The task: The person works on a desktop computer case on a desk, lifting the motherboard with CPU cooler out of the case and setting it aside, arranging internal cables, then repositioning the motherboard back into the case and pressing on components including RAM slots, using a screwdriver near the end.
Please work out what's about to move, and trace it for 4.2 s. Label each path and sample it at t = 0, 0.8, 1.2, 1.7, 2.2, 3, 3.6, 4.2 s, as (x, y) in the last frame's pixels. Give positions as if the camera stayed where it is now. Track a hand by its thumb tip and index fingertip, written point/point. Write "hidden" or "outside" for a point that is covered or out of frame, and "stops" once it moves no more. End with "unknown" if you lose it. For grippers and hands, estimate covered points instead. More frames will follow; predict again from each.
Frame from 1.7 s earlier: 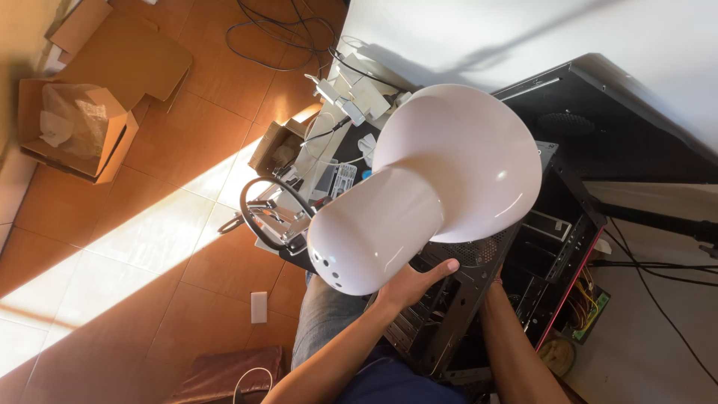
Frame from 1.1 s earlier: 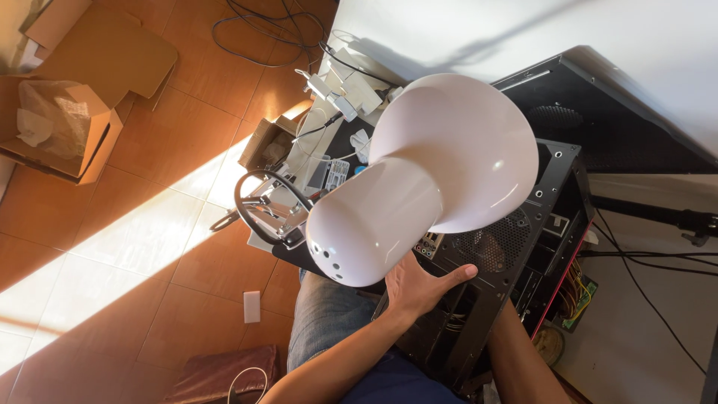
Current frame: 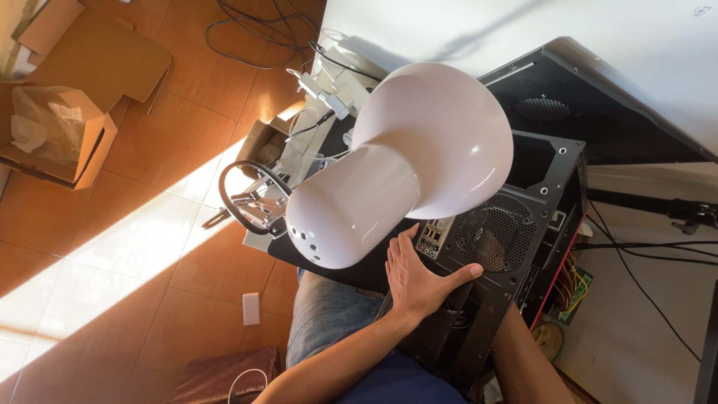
black computer case with red stripe: (499, 269) (500, 270) (499, 269) (497, 267) (486, 262) (457, 256) (451, 256) (463, 249)
motherboard with CPU cooler: (434, 236) (436, 233) (437, 231) (436, 230) (421, 229) (405, 227) stops
left hand: (479, 270)/(414, 228) (481, 272)/(415, 227) (482, 272)/(417, 227) (482, 273)/(416, 228) (464, 264)/(405, 221) (373, 210)/(376, 222) (365, 208)/(368, 203) (422, 206)/(403, 182)
right hand: (473, 231)/(462, 221) (476, 231)/(464, 221) (477, 231)/(465, 222) (476, 232)/(465, 224) (474, 227)/(461, 221) (439, 225)/(439, 218) stops

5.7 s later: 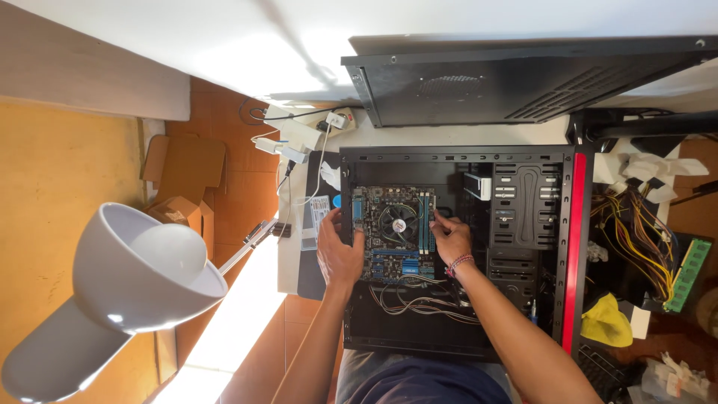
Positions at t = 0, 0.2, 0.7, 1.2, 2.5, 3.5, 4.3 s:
left hand: (360, 230)/(337, 211) (368, 250)/(354, 239) (393, 281)/(395, 280) (391, 280)/(386, 283) (382, 278)/(373, 285) (379, 276)/(380, 277) (382, 278)/(377, 277)
right hand: (432, 225)/(434, 213) (435, 221)/(439, 207) (405, 193)/(403, 186) (415, 193)/(412, 191) (376, 197)/(369, 190) (375, 194)/(368, 187) (374, 185)/(373, 185)

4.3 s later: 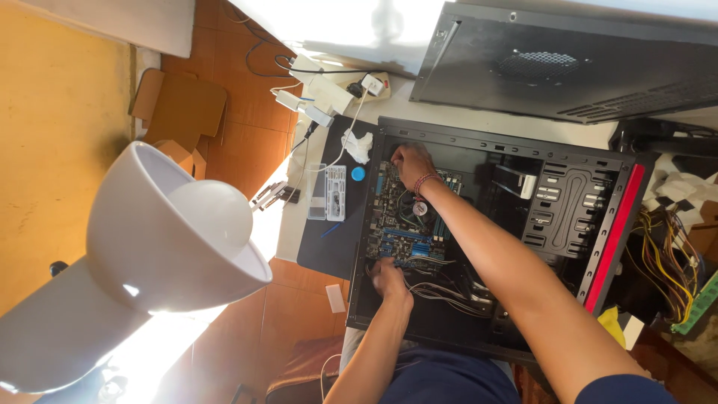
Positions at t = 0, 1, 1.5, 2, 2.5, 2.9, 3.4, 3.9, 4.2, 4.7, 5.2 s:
black computer case with red stripe: (494, 240) (494, 240) (494, 240) (494, 240) (479, 248) (479, 247) (477, 243) (476, 243) stops
left hand: (389, 258)/(383, 256) (382, 261)/(386, 263) (386, 258)/(388, 258) (379, 249)/(373, 236) (372, 177)/(366, 156) (373, 176)/(368, 155) (364, 176)/(374, 169) (377, 206)/(378, 205) (377, 207)/(382, 203) (377, 205)/(384, 198) (373, 203)/(393, 208)
right hand: (396, 161)/(395, 160) (392, 163)/(390, 163) (400, 165)/(398, 160) (442, 224)/(466, 203) (441, 218)/(458, 193) (440, 218)/(455, 192) (441, 218)/(456, 191) (449, 215)/(462, 191) (448, 217)/(462, 191) (446, 216)/(458, 193) (441, 217)/(454, 193)

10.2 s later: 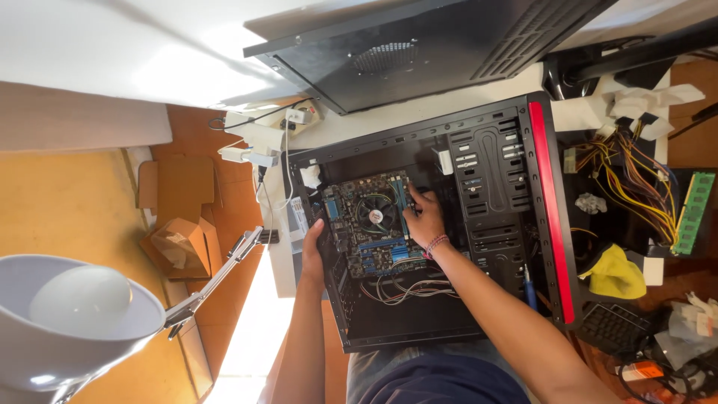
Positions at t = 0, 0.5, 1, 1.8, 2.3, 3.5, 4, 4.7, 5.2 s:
motherboard with CPU cooler: (374, 224) (373, 227) (372, 232) (369, 257) (369, 257) (365, 243) (365, 242) (364, 247) (365, 254)
left hand: (318, 224)/(336, 221) (315, 224)/(337, 221) (318, 242)/(291, 230) (323, 287)/(304, 252) (327, 285)/(311, 246) (364, 263)/(356, 276) (364, 267)/(358, 277) (370, 275)/(355, 280) (379, 287)/(350, 291)
right hand: (407, 211)/(409, 185) (408, 209)/(409, 186) (412, 209)/(415, 189) (524, 224)/(562, 179) (530, 239)/(561, 204) (360, 204)/(349, 180) (358, 207)/(354, 179) (369, 210)/(361, 183) (374, 204)/(366, 179)

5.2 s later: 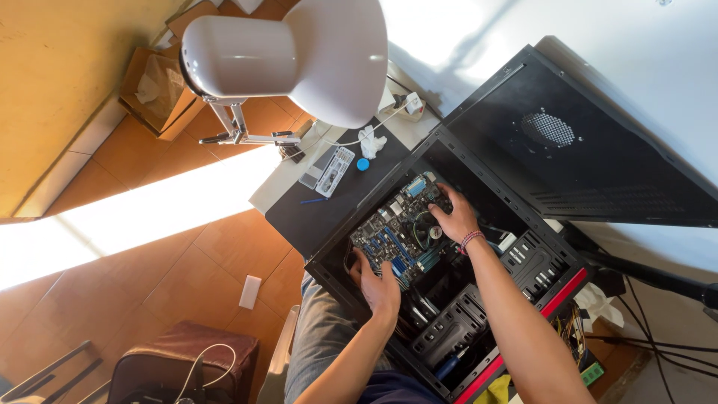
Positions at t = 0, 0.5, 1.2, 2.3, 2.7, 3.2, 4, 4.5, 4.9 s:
motherboard with CPU cooler: (404, 230) (407, 222) (422, 229) (531, 281) (531, 279) (554, 284) (542, 291) stops
bundle of internal case wires: (402, 323) (402, 323) (402, 323) (402, 323) (402, 323) (402, 323) (404, 285) (388, 274) (387, 278)
left hand: (387, 262)/(356, 246) (370, 254)/(357, 235) (374, 245)/(362, 234) (524, 253)/(509, 228) (525, 253)/(514, 228) (476, 243)/(473, 226) (401, 281)/(417, 259) (380, 264)/(380, 259) (393, 282)/(389, 271)
right hand: (431, 206)/(439, 185) (428, 200)/(442, 180) (464, 205)/(462, 194) (604, 311)/(614, 305) (606, 311)/(619, 306) (654, 336)/(685, 336) (411, 301)/(412, 290) (387, 290)/(399, 268) (381, 292)/(390, 277)

